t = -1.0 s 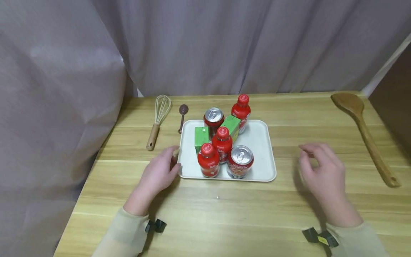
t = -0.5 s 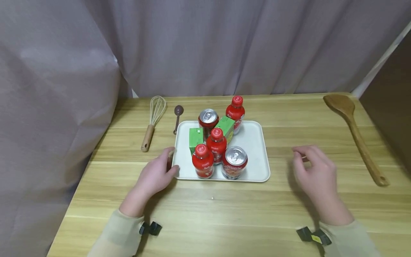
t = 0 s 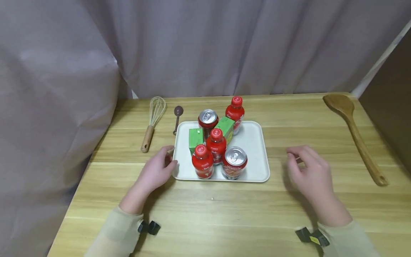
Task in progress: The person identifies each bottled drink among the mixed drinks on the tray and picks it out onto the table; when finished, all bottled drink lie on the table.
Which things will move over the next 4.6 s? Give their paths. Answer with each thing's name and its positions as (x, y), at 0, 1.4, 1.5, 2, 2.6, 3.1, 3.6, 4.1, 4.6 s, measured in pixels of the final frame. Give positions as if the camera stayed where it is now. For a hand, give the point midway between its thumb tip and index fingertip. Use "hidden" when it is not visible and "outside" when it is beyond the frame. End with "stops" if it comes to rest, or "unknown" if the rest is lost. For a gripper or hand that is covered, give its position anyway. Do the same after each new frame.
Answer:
right hand: (295, 151) (213, 154) (208, 153) stops

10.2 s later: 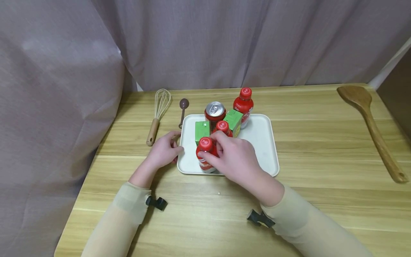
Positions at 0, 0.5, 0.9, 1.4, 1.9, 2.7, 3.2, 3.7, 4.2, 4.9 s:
red drink bottle: (207, 155) (208, 155) (208, 155) (208, 155) (211, 162) (298, 123) (297, 110) (289, 109) stops
right hand: (212, 148) (212, 148) (212, 150) (212, 150) (218, 158) (312, 111) (310, 99) (299, 100) stops

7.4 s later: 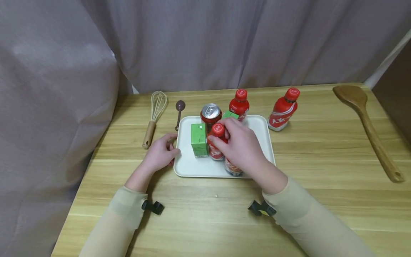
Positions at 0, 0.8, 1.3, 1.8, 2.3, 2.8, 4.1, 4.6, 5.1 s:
red drink bottle: (217, 142) (216, 143) (216, 143) (217, 144) (216, 144) (217, 144) (219, 137) (226, 128) (270, 123)
right hand: (221, 133) (220, 134) (221, 134) (220, 135) (221, 135) (221, 135) (228, 128) (239, 119) (291, 108)

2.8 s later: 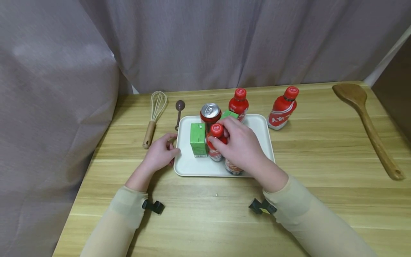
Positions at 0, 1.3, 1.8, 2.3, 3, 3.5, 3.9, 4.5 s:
red drink bottle: (216, 143) (218, 136) (224, 126) (265, 121) (303, 133) (289, 134) stops
right hand: (221, 134) (227, 127) (238, 118) (290, 106) (320, 121) (303, 124) (299, 124) (299, 124)

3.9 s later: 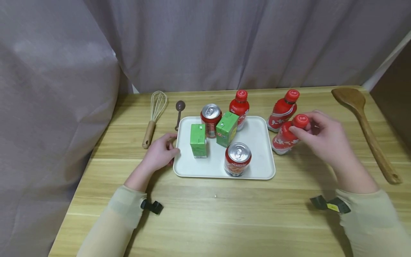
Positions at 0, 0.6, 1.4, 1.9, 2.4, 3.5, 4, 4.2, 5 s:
right hand: (300, 126) (299, 126) (300, 126) (305, 118) (298, 126) (251, 107) (247, 100) stops

